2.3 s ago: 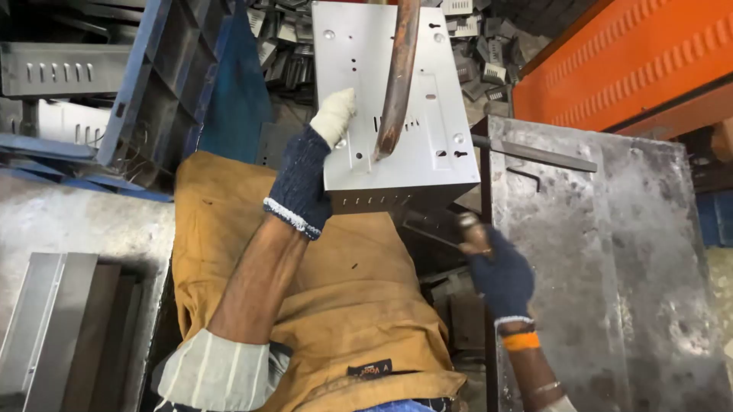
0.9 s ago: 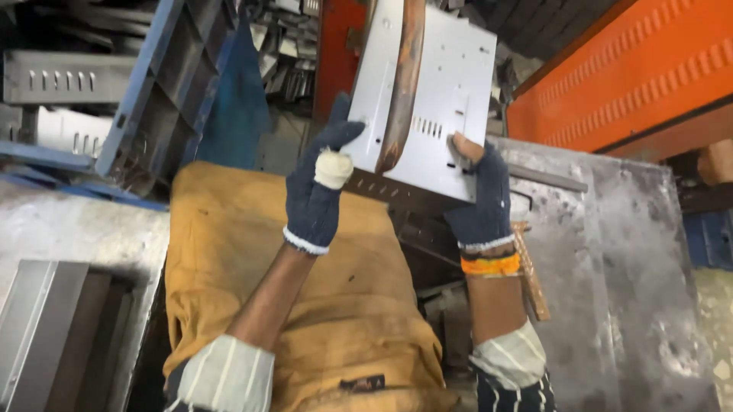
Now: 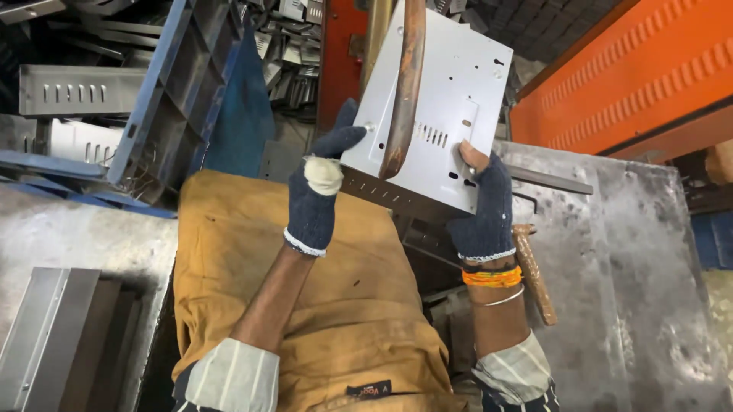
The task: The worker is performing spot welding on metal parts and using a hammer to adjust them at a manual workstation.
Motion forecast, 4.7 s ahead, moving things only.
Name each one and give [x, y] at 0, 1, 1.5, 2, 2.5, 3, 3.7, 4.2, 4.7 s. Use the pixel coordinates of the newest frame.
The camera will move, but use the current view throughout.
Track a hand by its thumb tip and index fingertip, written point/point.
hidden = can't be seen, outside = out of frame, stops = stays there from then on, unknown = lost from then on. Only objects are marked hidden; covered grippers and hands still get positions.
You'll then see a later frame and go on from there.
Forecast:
vented sheet metal casing: [429, 114] [452, 100] [429, 92] [416, 103] [392, 100] [424, 140] [431, 272] [438, 270] [432, 273]
wooden-handled hammer: [533, 272] [533, 272] [533, 272] [533, 272] [533, 272] [533, 272] [551, 283] [549, 296] [536, 275]
left hand: [335, 149]/[363, 134] [385, 195]/[383, 142] [410, 207]/[381, 161] [348, 223]/[340, 145] [327, 203]/[306, 151] [367, 200]/[326, 160] [427, 255]/[431, 252] [435, 251]/[436, 244] [431, 253]/[434, 254]
right hand: [462, 173]/[469, 130] [495, 134]/[479, 105] [482, 124]/[463, 106] [455, 144]/[446, 118] [435, 146]/[425, 116] [466, 174]/[443, 158] [533, 265]/[546, 262] [539, 268]/[528, 241] [518, 238]/[509, 217]

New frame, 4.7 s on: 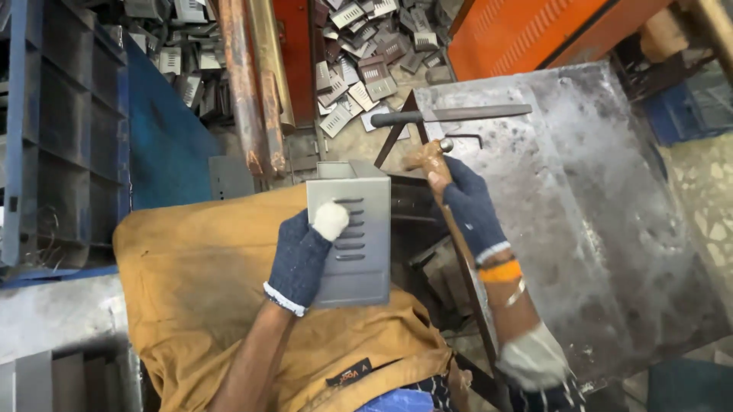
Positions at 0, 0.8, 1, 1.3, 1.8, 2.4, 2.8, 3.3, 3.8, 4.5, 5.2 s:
vented sheet metal casing: [349, 235] [288, 194] [305, 142] [317, 131] [316, 117] [326, 124] [277, 233] [143, 120] [164, 118] [176, 107] [443, 185]
wooden-handled hammer: [447, 206] [455, 191] stops
left hand: [339, 215]/[351, 216] [227, 218]/[217, 173] [253, 184]/[229, 124] [265, 182]/[237, 109] [266, 174]/[244, 101] [259, 140]/[250, 98] [209, 232]/[218, 216] [244, 142]/[218, 142] [256, 134]/[224, 136] [261, 127]/[236, 130] [441, 270]/[445, 220]
right hand: [433, 177]/[425, 160] [295, 164]/[331, 187] [293, 121]/[329, 145] [296, 115]/[331, 141] [296, 113]/[331, 136] [283, 113]/[322, 138] [364, 198]/[359, 188] [274, 174]/[295, 101] [289, 168]/[301, 109] [300, 133]/[300, 92] [526, 166]/[509, 189]

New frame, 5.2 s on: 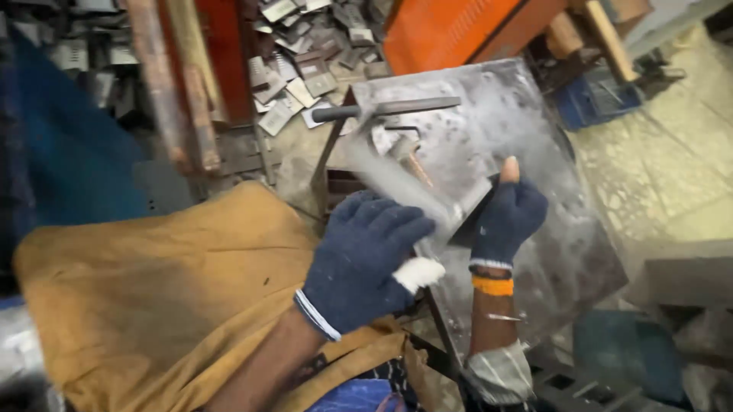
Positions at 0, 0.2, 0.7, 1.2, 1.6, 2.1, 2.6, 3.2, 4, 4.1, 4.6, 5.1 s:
vented sheet metal casing: [418, 183] [504, 153] [446, 174] stops
perforated sheet metal casing body: outside outside outside outside outside outside [362, 13] [289, 124] [297, 122] [280, 103] [243, 64] [237, 67]
louvered metal end panel: outside outside outside outside outside outside [71, 171] [187, 184] [234, 193] [198, 166] [168, 110] [168, 126]
left hand: [425, 273]/[428, 222] [389, 249]/[390, 217] [45, 359]/outside outside outside outside [128, 190]/[167, 198] [168, 189]/[224, 184] [210, 173]/[222, 150] [248, 174]/[178, 137] [169, 110]/[196, 79] [143, 108]/[189, 72]
right hand: [496, 161]/[480, 183] [476, 159]/[488, 151] [316, 207]/[310, 195] outside [82, 230]/[27, 138] [122, 245]/[166, 223] [327, 148]/[343, 120] [316, 166]/[323, 145] [316, 181]/[332, 144] [311, 169]/[328, 141] [282, 121]/[280, 105] [260, 147]/[254, 116]

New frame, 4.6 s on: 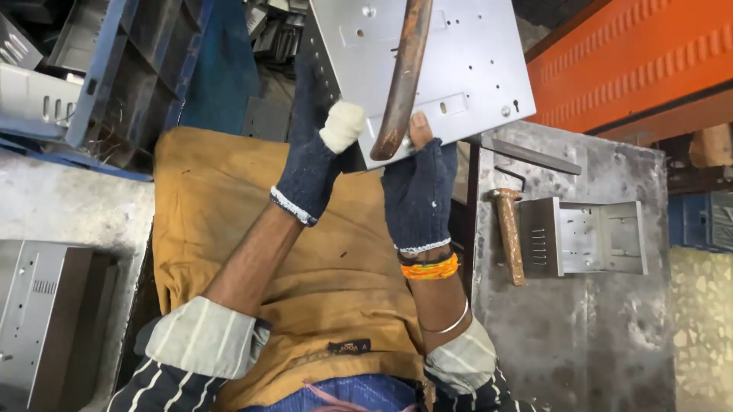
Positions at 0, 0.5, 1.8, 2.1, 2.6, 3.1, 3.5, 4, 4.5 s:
perforated sheet metal casing body: [421, 69] [415, 70] [436, 68] [434, 71] [439, 87] [424, 111] [439, 105] [454, 103] [461, 115]
louvered metal end panel: [326, 80] [316, 92] [335, 90] [334, 93] [336, 128] [354, 179] [390, 196] [405, 200] [407, 198]
left hand: [322, 78]/[350, 57] [297, 67]/[346, 48] [367, 133]/[325, 58] [374, 144]/[325, 63] [364, 181]/[316, 95] [304, 134]/[309, 94] [337, 146]/[361, 118] [350, 149]/[363, 132] [309, 121]/[321, 95]
right hand: [422, 128]/[422, 111] [394, 144]/[398, 113] [426, 127]/[437, 102] [428, 132]/[441, 103] [434, 148]/[447, 113] [456, 156]/[438, 122] [467, 130]/[461, 112] [467, 137]/[470, 115] [465, 174]/[473, 143]

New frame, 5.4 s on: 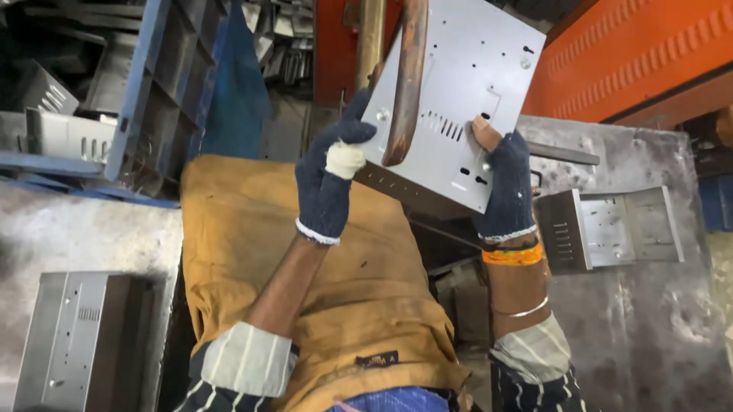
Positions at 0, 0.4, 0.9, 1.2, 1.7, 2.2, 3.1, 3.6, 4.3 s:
wooden-handled hammer: [512, 237] [512, 237] [512, 237] [512, 237] [512, 237] [512, 237] [512, 237] [534, 235] [617, 231]
perforated sheet metal casing body: [449, 103] [453, 98] [442, 83] [425, 85] [392, 78] [367, 69] [396, 142] [409, 237] [437, 237]
louvered metal end panel: [412, 195] [420, 200] hidden hidden hidden hidden [361, 196] [407, 250] [436, 239]
left hand: [351, 155]/[366, 138] [351, 163]/[365, 146] [417, 199]/[380, 125] [376, 185]/[345, 117] [340, 189]/[310, 121] [322, 177]/[291, 113] [347, 181]/[346, 179] [403, 222]/[410, 220] [427, 200]/[437, 203]
right hand: [483, 125]/[467, 107] [478, 123]/[471, 98] [483, 102]/[468, 86] [464, 107]/[459, 88] [429, 100]/[437, 75] [424, 91]/[414, 64] [437, 161]/[418, 154] [499, 213]/[517, 201] [514, 211]/[541, 179]

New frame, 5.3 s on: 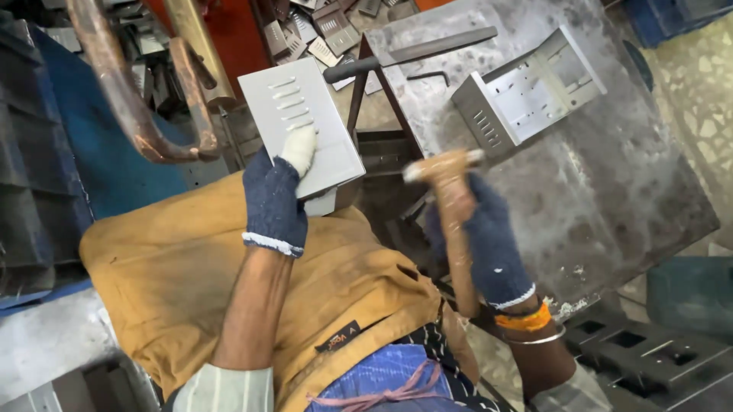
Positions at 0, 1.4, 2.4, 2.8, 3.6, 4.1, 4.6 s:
wooden-handled hammer: [456, 223] [453, 147] [422, 147] stops
perforated sheet metal casing body: [304, 132] [292, 158] [267, 99] [264, 97] [275, 96] [251, 232] [69, 150]
louvered metal end panel: [301, 126] [292, 158] [173, 152] [176, 151] [203, 163] [251, 232] [227, 140]
left hand: [304, 136]/[305, 120] [282, 151]/[295, 139] [216, 182]/[142, 105] [205, 179]/[154, 102] [176, 141]/[176, 105] [136, 251]/[167, 236] [168, 133]/[145, 136]
right hand: [451, 194]/[434, 181] [427, 128]/[423, 108] [196, 97]/[248, 122] [210, 116]/[247, 126] [232, 113]/[245, 113] [326, 179]/[307, 181] [210, 172]/[208, 84]

